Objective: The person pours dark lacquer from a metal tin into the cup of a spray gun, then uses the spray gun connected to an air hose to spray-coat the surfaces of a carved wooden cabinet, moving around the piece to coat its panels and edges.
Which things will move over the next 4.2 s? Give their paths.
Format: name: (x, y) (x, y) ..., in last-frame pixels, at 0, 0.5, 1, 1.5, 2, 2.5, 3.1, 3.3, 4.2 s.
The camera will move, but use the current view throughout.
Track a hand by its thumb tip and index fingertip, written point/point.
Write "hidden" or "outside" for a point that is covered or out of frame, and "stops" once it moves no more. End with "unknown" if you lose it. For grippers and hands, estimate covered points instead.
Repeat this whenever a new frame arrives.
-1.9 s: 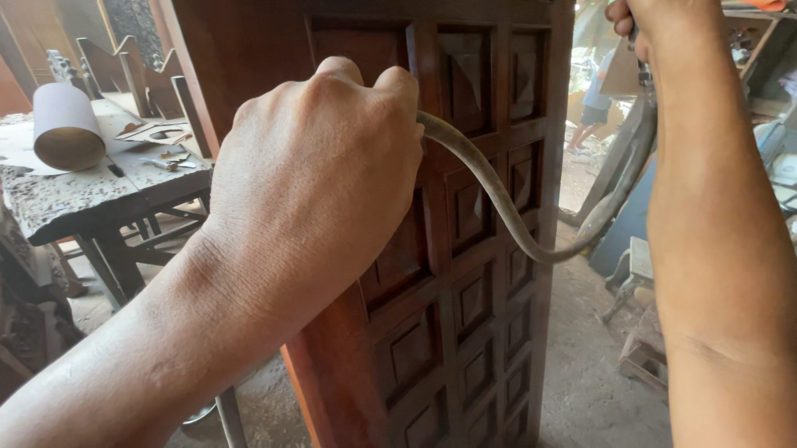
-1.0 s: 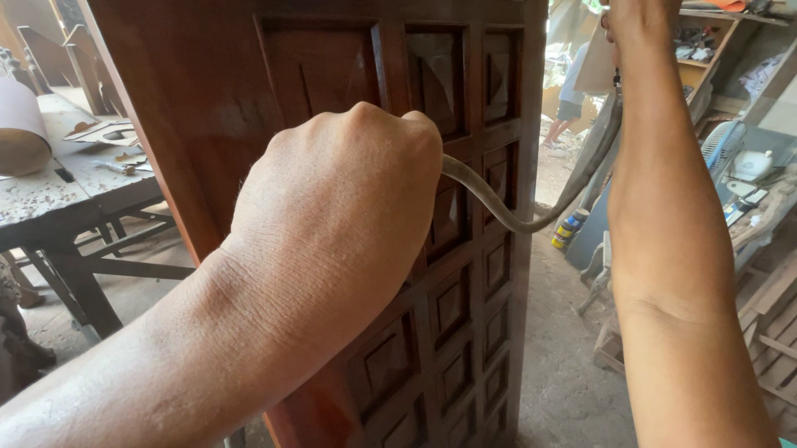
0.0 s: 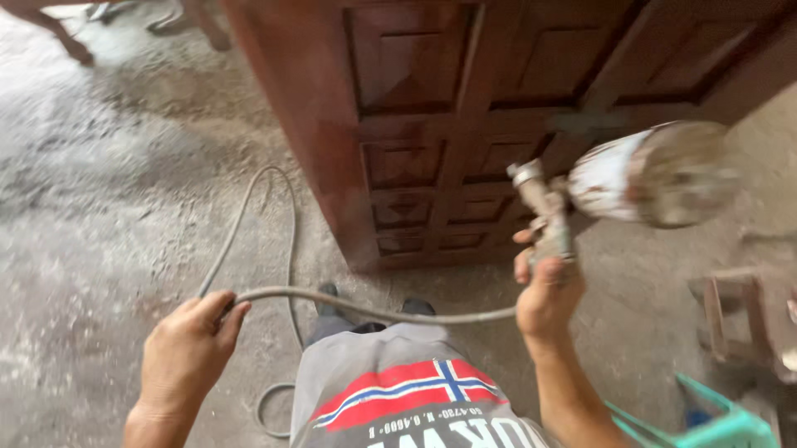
metal spray gun with cup: (598, 193) (384, 328) (510, 300) (506, 195) (641, 173) (680, 97) (708, 152) (676, 194) (669, 144)
long gray air hose: (293, 292) outside outside (455, 430) (497, 392) (541, 373) (533, 366) stops
left hand: (242, 308)/(229, 302) outside outside outside (465, 418)/(450, 409) (497, 392)/(482, 382) (496, 386)/(482, 374) (501, 383)/(486, 371) (498, 391)/(482, 380)
right hand: (557, 264)/(541, 217) (396, 396)/(387, 363) (507, 369)/(489, 333) (507, 255)/(501, 235) (638, 231)/(618, 234) (715, 91)/(673, 133) (697, 222)/(674, 211) (658, 259)/(647, 240) (666, 225)/(634, 203)

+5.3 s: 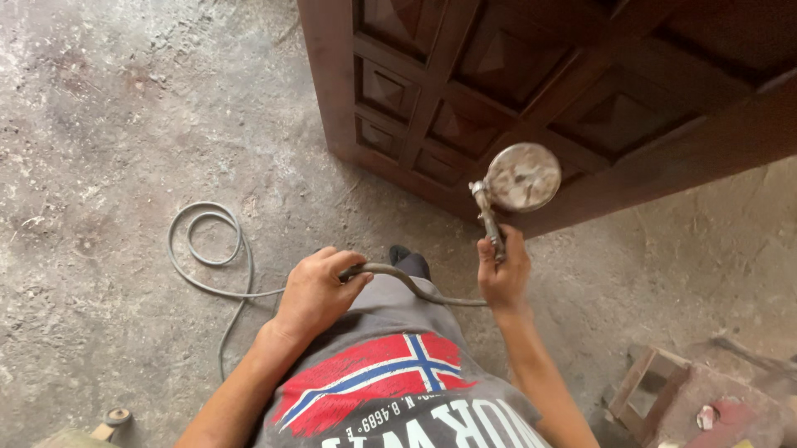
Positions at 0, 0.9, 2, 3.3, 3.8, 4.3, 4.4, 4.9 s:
metal spray gun with cup: (507, 193) (546, 227) (475, 196) (601, 234) (732, 184) outside outside outside
long gray air hose: (389, 269) (405, 266) (333, 211) (405, 234) (424, 211) (436, 198) (444, 198) (464, 187)
left hand: (368, 275)/(362, 261) (376, 271)/(370, 256) (295, 205)/(293, 193) (368, 230)/(366, 215) (378, 209)/(375, 195) (386, 198)/(383, 183) (391, 197)/(388, 181) (407, 187)/(402, 170)
right hand: (482, 238)/(496, 228) (504, 261)/(541, 245) (429, 217)/(457, 200) (538, 262)/(570, 244) (623, 232)/(642, 213) (728, 218)/(737, 181) (765, 215)/(772, 180) outside

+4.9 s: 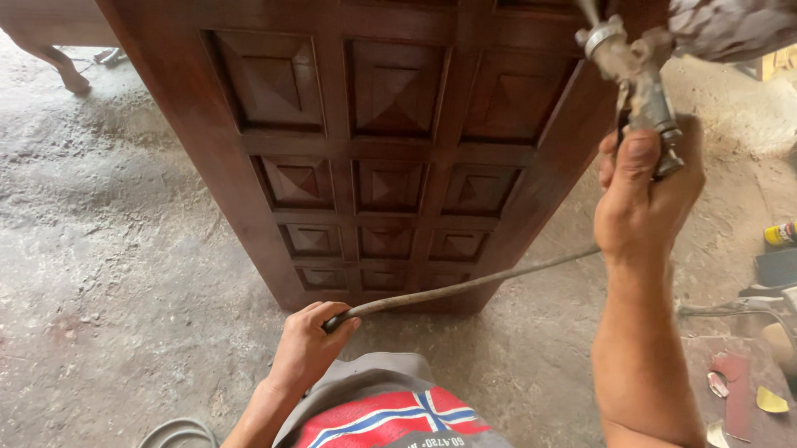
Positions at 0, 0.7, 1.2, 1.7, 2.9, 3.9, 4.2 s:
metal spray gun with cup: (654, 60) (652, 31) (650, 37) outside (748, 22) (659, 179) (636, 196)
long gray air hose: (392, 302) (396, 295) (394, 297) (380, 275) (406, 288) (407, 307) (400, 306)
left hand: (355, 320)/(346, 308) (364, 310)/(357, 298) (360, 308)/(353, 296) (347, 294)/(337, 282) (363, 301)/(353, 288) (365, 316)/(360, 302) (357, 319)/(351, 305)
right hand: (642, 145)/(628, 144) (650, 113)/(648, 125) (644, 116)/(629, 144) outside/(686, 12) (732, 94)/(695, 118) (608, 244)/(605, 249) (581, 253)/(584, 252)

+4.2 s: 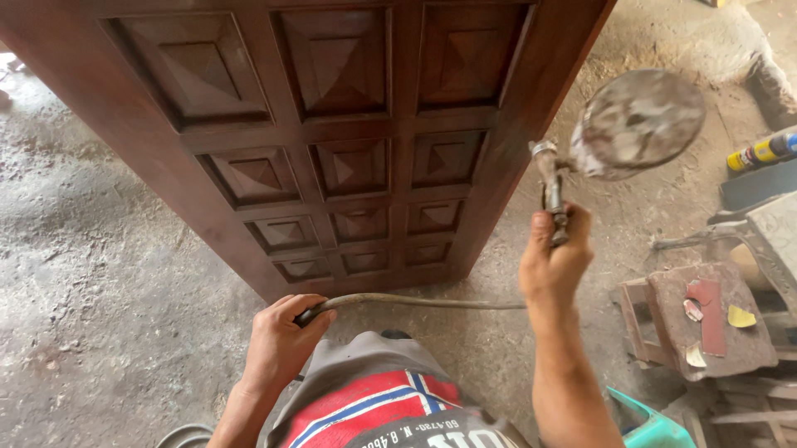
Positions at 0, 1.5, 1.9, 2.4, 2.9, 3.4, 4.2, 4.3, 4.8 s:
metal spray gun with cup: (592, 152) (664, 22) (704, 50) (551, 224) (546, 241) (504, 258) (476, 274) (479, 276) (508, 284)
long gray air hose: (370, 296) (388, 296) (387, 303) (383, 329) (391, 334) (396, 335) (392, 346) stops
left hand: (330, 314)/(322, 301) (343, 315)/(336, 299) (346, 326)/(340, 309) (354, 337)/(346, 323) (362, 342)/(357, 329) (365, 344)/(359, 332) (368, 354)/(360, 341) (369, 352)/(361, 340) (362, 349)/(356, 334)
right hand: (543, 218)/(548, 215) outside outside/(698, 27) (524, 268)/(529, 273) (518, 283)/(523, 280) (483, 292)/(498, 280) (458, 305)/(479, 295) (460, 305)/(482, 295) (484, 314)/(496, 306)

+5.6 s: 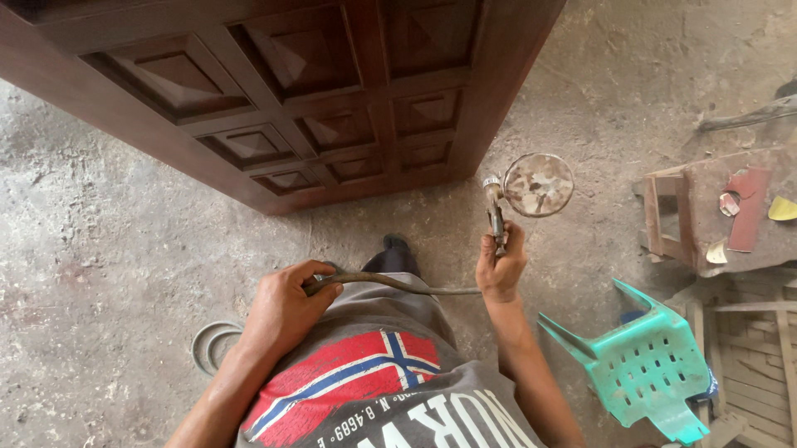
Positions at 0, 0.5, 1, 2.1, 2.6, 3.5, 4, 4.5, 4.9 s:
metal spray gun with cup: (517, 197) (492, 202) (473, 176) (420, 199) (399, 182) (396, 239) (436, 234) (513, 188) (488, 178)
long gray air hose: (374, 277) (369, 279) (365, 278) (354, 345) (382, 366) (392, 349) (403, 345) (451, 291) (492, 277)
left hand: (338, 287)/(332, 270) (338, 289)/(332, 273) (335, 288)/(328, 272) (334, 366)/(328, 361) (379, 399)/(376, 399) (395, 370)/(391, 369) (400, 369)/(396, 367) (443, 318)/(436, 315) (484, 301)/(477, 300)
right hand: (487, 235)/(501, 225) (470, 242)/(485, 231) (458, 232)/(468, 212) (425, 251)/(429, 225) (398, 228)/(408, 221) (393, 274)/(400, 245) (428, 271)/(436, 247) (499, 226)/(501, 211) (502, 208)/(502, 182)

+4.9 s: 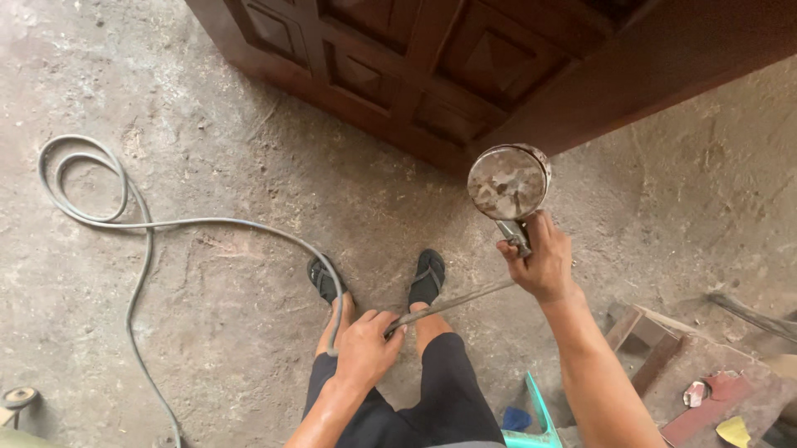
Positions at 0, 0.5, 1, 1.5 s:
metal spray gun with cup: (509, 195) (567, 248) (571, 256) (536, 250)
long gray air hose: (430, 310) (424, 316) (420, 318) (410, 329)
left hand: (402, 327)/(395, 320) (392, 333)/(388, 325) (384, 336)/(382, 325) (380, 345)/(373, 337)
right hand: (500, 242)/(521, 212) (520, 285)/(537, 256) (521, 291)/(546, 261) (500, 289)/(521, 262)

